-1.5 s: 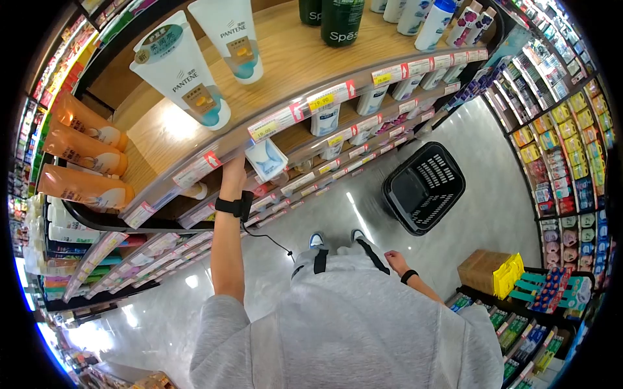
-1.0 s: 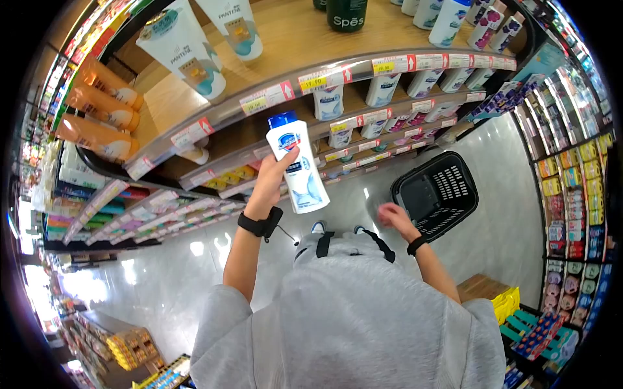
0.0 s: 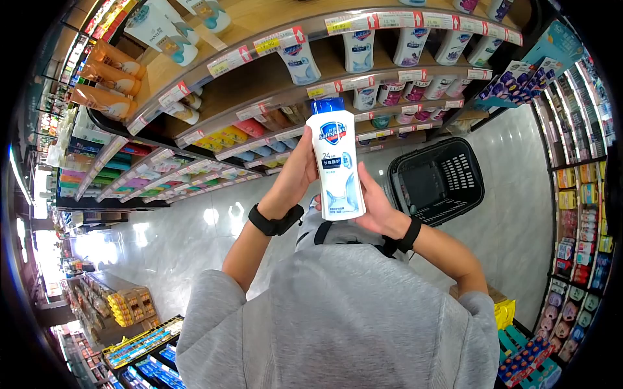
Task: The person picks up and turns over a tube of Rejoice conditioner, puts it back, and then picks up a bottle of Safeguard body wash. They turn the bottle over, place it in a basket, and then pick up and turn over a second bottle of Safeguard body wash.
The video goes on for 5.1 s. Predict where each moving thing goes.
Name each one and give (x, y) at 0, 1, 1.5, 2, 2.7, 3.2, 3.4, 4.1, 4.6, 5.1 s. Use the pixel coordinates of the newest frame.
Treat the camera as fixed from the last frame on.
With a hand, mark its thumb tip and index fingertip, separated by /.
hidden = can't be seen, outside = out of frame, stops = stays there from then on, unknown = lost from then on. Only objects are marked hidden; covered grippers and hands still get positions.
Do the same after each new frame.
white Safeguard body wash bottle with light blue design: (336, 159) (353, 173) (359, 174) (360, 173) (352, 172) (368, 182) (367, 181) (336, 168) (304, 166) (277, 155)
left hand: (308, 127)/(336, 132) (361, 180)/(353, 155) (365, 180)/(358, 158) (367, 178)/(357, 157) (309, 139)/(374, 142) (330, 160)/(374, 155) (335, 161)/(370, 155) (315, 140)/(350, 144) (286, 147)/(317, 144) (261, 144)/(293, 133)
right hand: (363, 161)/(326, 169) (364, 195)/(344, 192) (364, 197)/(350, 192) (366, 193)/(348, 193) (367, 231)/(375, 192) (367, 211)/(378, 175) (364, 212)/(376, 174) (343, 209)/(348, 183) (309, 194)/(299, 156) (275, 180)/(262, 145)

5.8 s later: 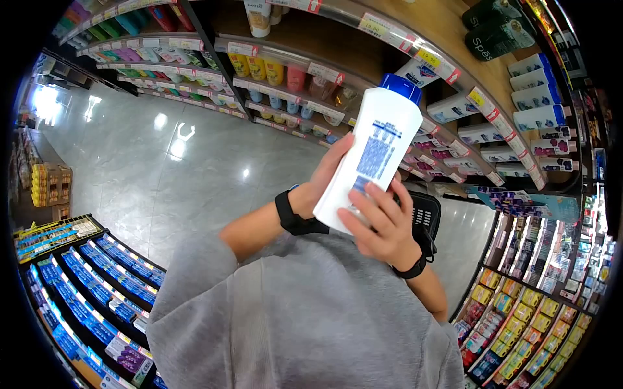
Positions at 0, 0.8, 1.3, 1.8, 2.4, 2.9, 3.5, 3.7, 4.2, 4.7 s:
white Safeguard body wash bottle with light blue design: (372, 156) (370, 141) (380, 137) (393, 180) (397, 202) (393, 192) (398, 187) (406, 186) (397, 188) (395, 191)
left hand: (345, 125)/(396, 141) (332, 103)/(407, 132) (361, 114)/(405, 125) (393, 143)/(394, 126) (390, 120)/(434, 158) (360, 142)/(409, 168) (373, 153)/(406, 180) (380, 168)/(384, 166) (357, 201)/(357, 197) (356, 208)/(349, 204)
right hand: (357, 220)/(346, 213) (350, 223)/(341, 210) (354, 219)/(373, 176) (398, 214)/(393, 170) (439, 196)/(373, 191) (439, 187)/(366, 181) (440, 182)/(372, 178) (443, 183)/(384, 171) (432, 183)/(377, 178) (432, 187)/(374, 182)

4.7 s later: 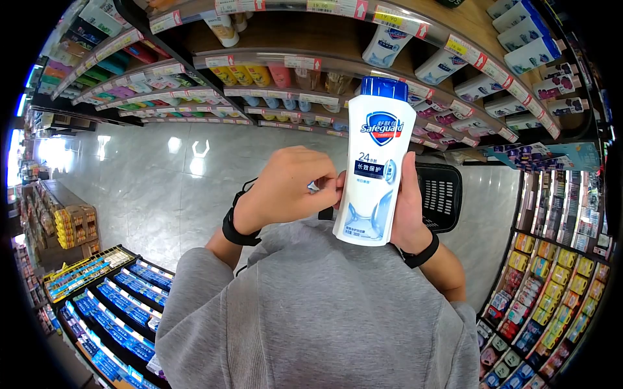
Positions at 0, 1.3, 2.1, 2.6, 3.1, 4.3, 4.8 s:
white Safeguard body wash bottle with light blue design: (374, 162) (368, 162) (381, 158) (389, 156) (373, 159) (381, 161) (380, 159)
left hand: (333, 188)/(325, 185) (324, 182)/(318, 179) (319, 167)/(319, 165) (329, 170)/(330, 163) (327, 176)/(315, 174) (330, 191)/(321, 190) (329, 184)/(323, 185)
right hand: (417, 150)/(349, 157) (407, 151)/(343, 154) (425, 150)/(355, 142) (433, 146)/(363, 136) (412, 152)/(347, 149) (423, 156)/(357, 146) (419, 153)/(355, 147)

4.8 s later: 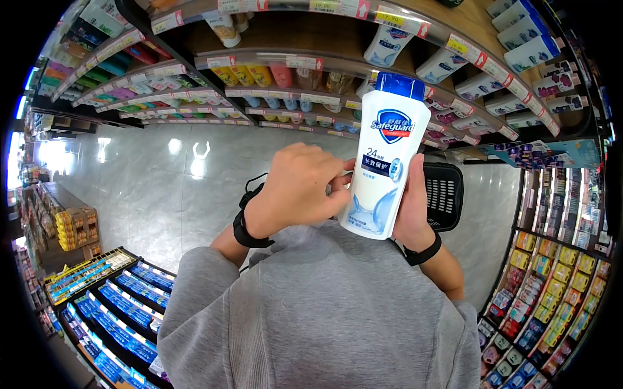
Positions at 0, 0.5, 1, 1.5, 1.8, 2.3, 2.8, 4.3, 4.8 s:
white Safeguard body wash bottle with light blue design: (385, 158) (393, 150) (347, 132) (346, 135) (364, 161) (361, 160) (324, 157) (288, 143) (362, 153)
left hand: (334, 183)/(328, 183) (347, 176)/(346, 162) (322, 120)/(359, 120) (316, 121)/(361, 121) (337, 133)/(372, 143) (332, 135)/(371, 153) (306, 133)/(337, 143) (271, 151)/(283, 126) (343, 159)/(353, 140)
right hand: (423, 151)/(360, 146) (429, 144)/(372, 136) (387, 175)/(375, 132) (356, 198)/(349, 165) (371, 190)/(367, 155) (366, 185)/(366, 139) (333, 192)/(318, 159) (326, 139)/(323, 169) (382, 163)/(378, 182)

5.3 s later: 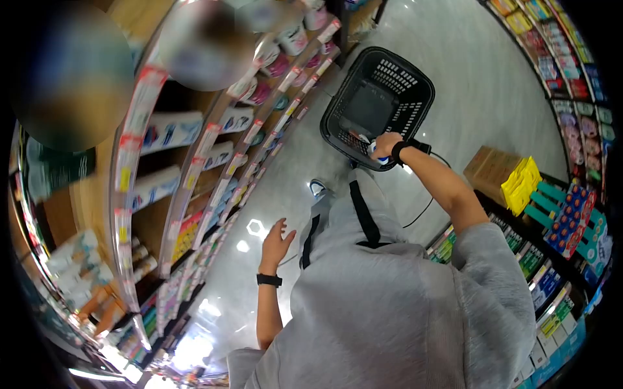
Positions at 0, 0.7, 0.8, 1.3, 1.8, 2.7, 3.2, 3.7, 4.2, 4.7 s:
white Safeguard body wash bottle with light blue design: (376, 150) (364, 106) (360, 108) (346, 118) (344, 119) (347, 130) stops
left hand: (295, 232)/(284, 219) (310, 235)/(302, 227) (311, 239)/(305, 231) (318, 264)/(319, 265) (314, 251)/(316, 253) (301, 234)/(302, 232) (287, 239)/(289, 239) (290, 252)/(294, 252) (280, 247)/(280, 245) (279, 241)/(280, 240)
right hand: (374, 159)/(382, 150) (364, 115)/(372, 117) (359, 116)/(366, 118) (348, 127)/(352, 128) (343, 126)/(347, 127) (379, 163)/(379, 162) (380, 168)/(379, 169) (361, 174)/(363, 176) (375, 201)/(373, 200) (263, 107)/(268, 77)

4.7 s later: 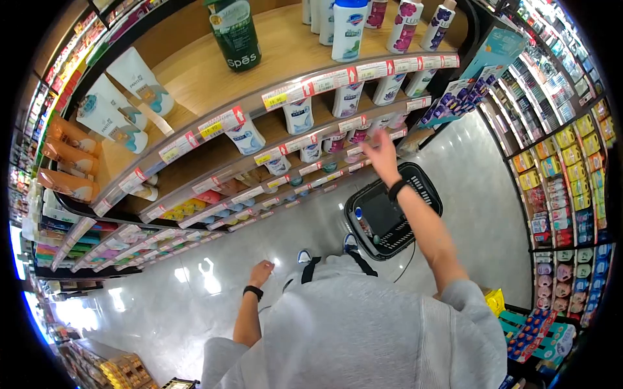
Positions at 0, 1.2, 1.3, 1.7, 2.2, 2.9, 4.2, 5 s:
white Safeguard body wash bottle with lavender design: (348, 98) (345, 101) (344, 101) (341, 100) (348, 118) (313, 197) (255, 228) (199, 251)
left hand: (273, 265)/(271, 266) (270, 285)/(270, 284) (269, 287)/(270, 285) (281, 301)/(280, 302) (282, 256)/(278, 252) (282, 202)/(321, 182) (181, 227)/(214, 217) (144, 274)/(163, 258)
right hand: (362, 146)/(374, 132) (336, 84)/(359, 70) (334, 82)/(356, 71) (331, 94)/(349, 79) (345, 134)/(362, 122) (327, 231)/(329, 180) (236, 222)/(198, 262) (178, 245)/(162, 279)

